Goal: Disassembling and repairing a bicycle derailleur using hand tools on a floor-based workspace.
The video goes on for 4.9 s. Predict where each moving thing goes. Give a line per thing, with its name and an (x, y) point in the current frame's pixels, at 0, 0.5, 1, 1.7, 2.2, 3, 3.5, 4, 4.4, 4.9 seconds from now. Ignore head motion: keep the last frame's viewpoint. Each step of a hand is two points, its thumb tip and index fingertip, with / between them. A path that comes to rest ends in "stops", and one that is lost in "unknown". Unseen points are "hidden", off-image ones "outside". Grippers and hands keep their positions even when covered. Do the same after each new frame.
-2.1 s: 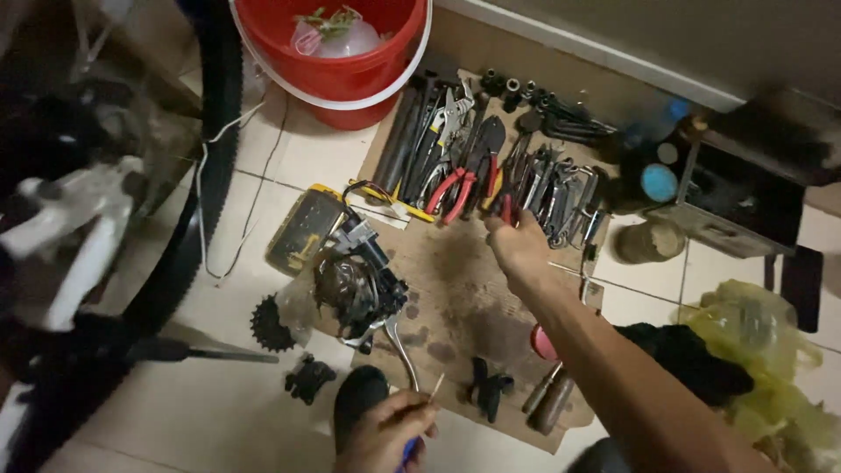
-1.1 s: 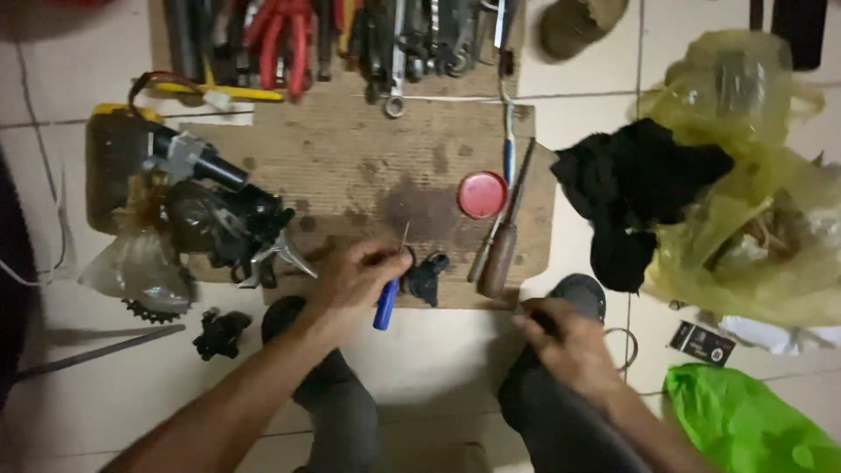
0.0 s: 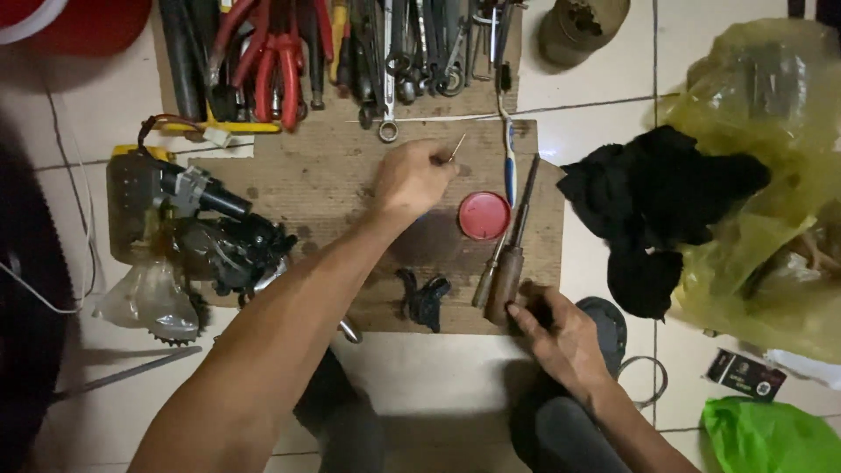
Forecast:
small blue-handled screwdriver: (443, 168) (432, 188) (321, 75) (360, 66) (378, 44) stops
large wooden-handled screwdriver: (516, 244) (516, 244) (516, 244) (516, 244) (516, 247) (602, 314) hidden outside outside outside
left hand: (457, 167)/(454, 167) (450, 157)/(439, 158) (334, 37)/(322, 37) (366, 14)/(351, 18) (397, 124)/(395, 120) (447, 310)/(437, 279) unknown
right hand: (515, 309)/(523, 296) (509, 310)/(521, 293) (508, 305)/(521, 297) (517, 310)/(517, 296) (503, 268)/(523, 261) (614, 357)/(596, 335) unknown

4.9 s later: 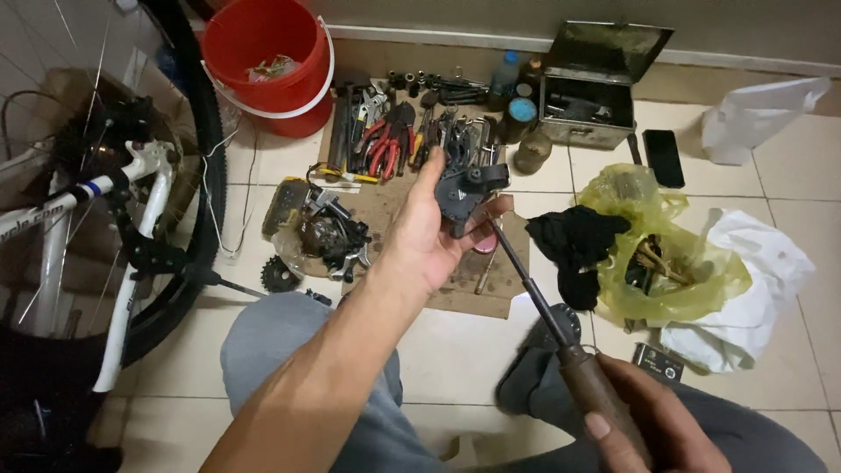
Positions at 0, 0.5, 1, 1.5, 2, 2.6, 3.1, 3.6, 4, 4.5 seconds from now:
large wooden-handled screwdriver: (570, 353) (567, 359) (564, 359) (564, 358) (565, 358) (555, 371) (558, 359) (560, 354) (618, 328) (630, 315)
black bicycle gear shifter: (464, 193) (473, 205) (479, 210) (477, 211) (485, 203) (488, 197) (488, 192) (484, 192) (490, 209) (490, 215)
left hand: (437, 151)/(490, 168) (456, 154)/(486, 179) (471, 165)/(484, 182) (470, 173)/(474, 177) (474, 170)/(489, 178) (472, 162)/(501, 167) (465, 163)/(491, 181) (459, 157)/(491, 173) (489, 177)/(495, 196) (490, 186)/(469, 181)
right hand: (587, 412)/(599, 366) (586, 417)/(595, 369) (583, 417)/(593, 366) (577, 422)/(585, 359) (567, 416)/(589, 366) (598, 412)/(563, 368) (557, 410)/(572, 354) (585, 408)/(580, 354) (751, 371)/(736, 346) (756, 381)/(778, 334)

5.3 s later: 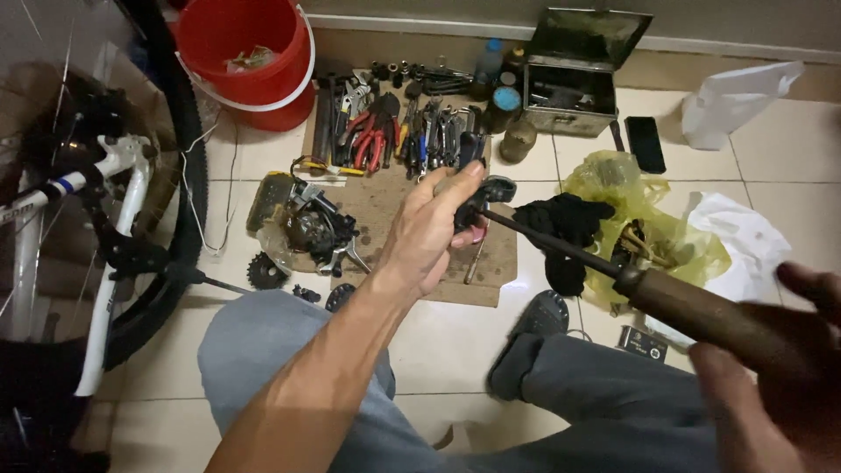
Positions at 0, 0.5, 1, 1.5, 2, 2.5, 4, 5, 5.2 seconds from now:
large wooden-handled screwdriver: (629, 280) (625, 279) (626, 285) (617, 293) (609, 288) (616, 288) (615, 281) (622, 285) (624, 287)
left hand: (477, 168)/(458, 166) (473, 166)/(476, 167) (473, 169)/(444, 166) (468, 169)/(467, 168) (457, 159)/(441, 159) (462, 164)/(448, 162) (456, 160)/(467, 172) (474, 180)/(470, 171) (478, 182)/(448, 168)
right hand: (703, 349)/(821, 272) (697, 366)/(794, 288) (711, 354)/(785, 288) (723, 358)/(809, 303) (722, 343)/(779, 293) (741, 336)/(789, 285) (704, 348)/(755, 282) (712, 353)/(771, 279) (741, 341)/(771, 288)

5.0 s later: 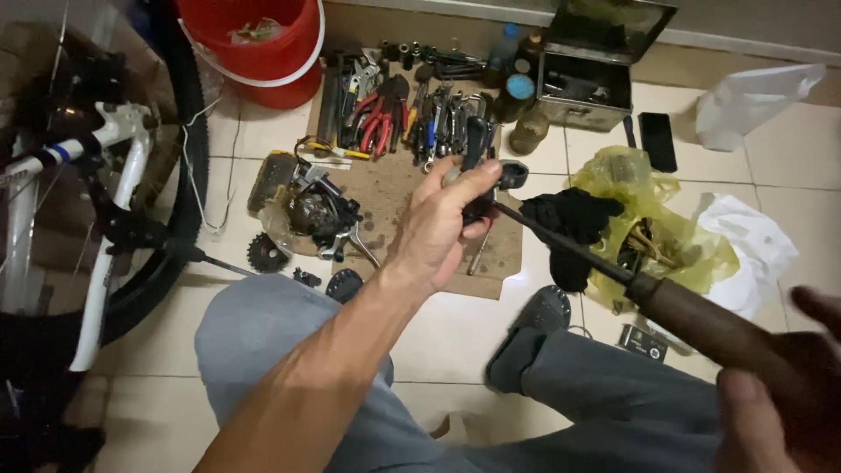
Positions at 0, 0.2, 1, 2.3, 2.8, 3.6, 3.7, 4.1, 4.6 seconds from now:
large wooden-handled screwdriver: (641, 288) (643, 289) (653, 279) (593, 323) (613, 311) (637, 326) (630, 324) (630, 318) (650, 297)
left hand: (494, 170)/(488, 160) (498, 173)/(463, 157) (493, 174)/(480, 162) (479, 148)/(478, 145) (509, 192)/(484, 154) (527, 227)/(509, 173) (521, 220)/(505, 162) (517, 220)/(503, 155) (513, 218)/(495, 155)
right hand: (736, 364)/(803, 289) (766, 353)/(802, 300) (776, 342)/outside (635, 359)/(640, 318) (627, 345)/(634, 323) (659, 392)/(685, 351) (666, 410)/(705, 350) (699, 361)/(687, 338) (759, 376)/(771, 322)

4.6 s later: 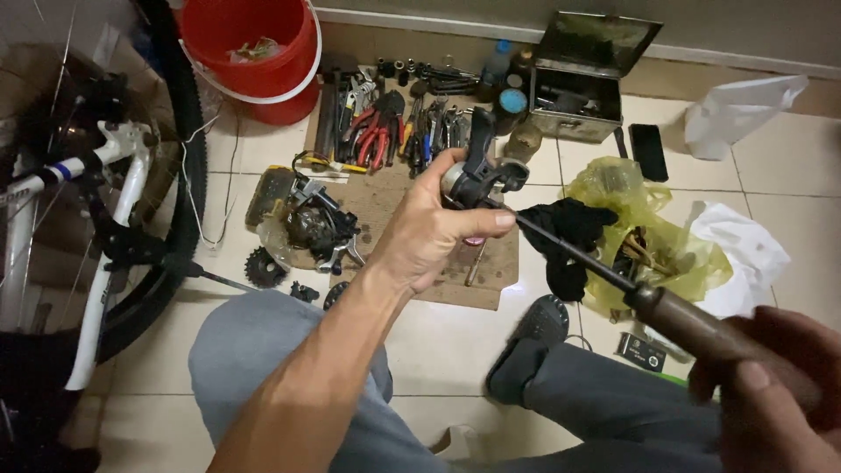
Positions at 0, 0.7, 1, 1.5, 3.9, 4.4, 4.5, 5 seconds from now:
large wooden-handled screwdriver: (641, 297) (662, 281) (662, 289) (646, 284) hidden hidden hidden (692, 297)
left hand: (506, 222)/(487, 162) (508, 223)/(489, 161) (509, 227)/(492, 164) (509, 212)/(486, 165) (504, 222)/(491, 165) (511, 212)/(498, 171) (510, 210)/(495, 172) (505, 205)/(483, 171)
right hand: (747, 370)/(757, 318) (743, 363)/(807, 290) (747, 364)/(776, 317) (774, 328)/(785, 279) unknown

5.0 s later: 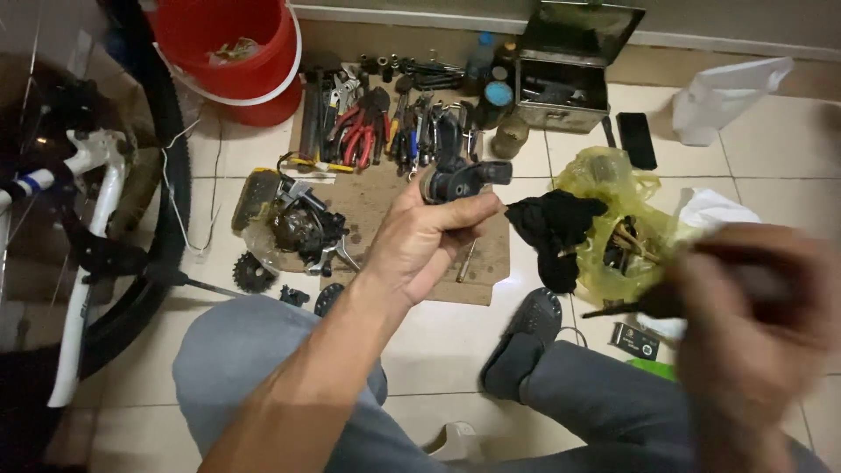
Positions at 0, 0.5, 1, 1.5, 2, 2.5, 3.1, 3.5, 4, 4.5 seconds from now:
large wooden-handled screwdriver: (683, 296) (532, 242) (508, 227) (511, 237) (519, 225) (590, 178) (752, 267) (689, 279) (656, 312) (648, 316)
black bicycle gear shifter: (457, 176) (448, 193) (378, 181) (368, 187) (386, 186) (425, 169) (437, 180) (436, 175) (438, 176) (445, 184)
small metal screw: (459, 205) (438, 206) (450, 189) (435, 166) (420, 143) hidden hidden hidden hidden hidden
left hand: (489, 207)/(467, 172) (484, 228)/(462, 196) (367, 161)/(393, 170) (367, 162)/(384, 174) (379, 158)/(402, 174) (421, 166)/(432, 152) (470, 193)/(452, 157) (464, 191)/(461, 131) (473, 202)/(465, 132) (487, 209)/(478, 143)
right hand: (676, 254)/(719, 246) (479, 233)/(487, 219) (482, 214)/(481, 206) (468, 226)/(474, 223) (482, 225)/(489, 220) (549, 165)/(557, 149) (810, 218)/(792, 213) (799, 317)/(767, 304) (742, 356)/(708, 330) (734, 359)/(704, 334)

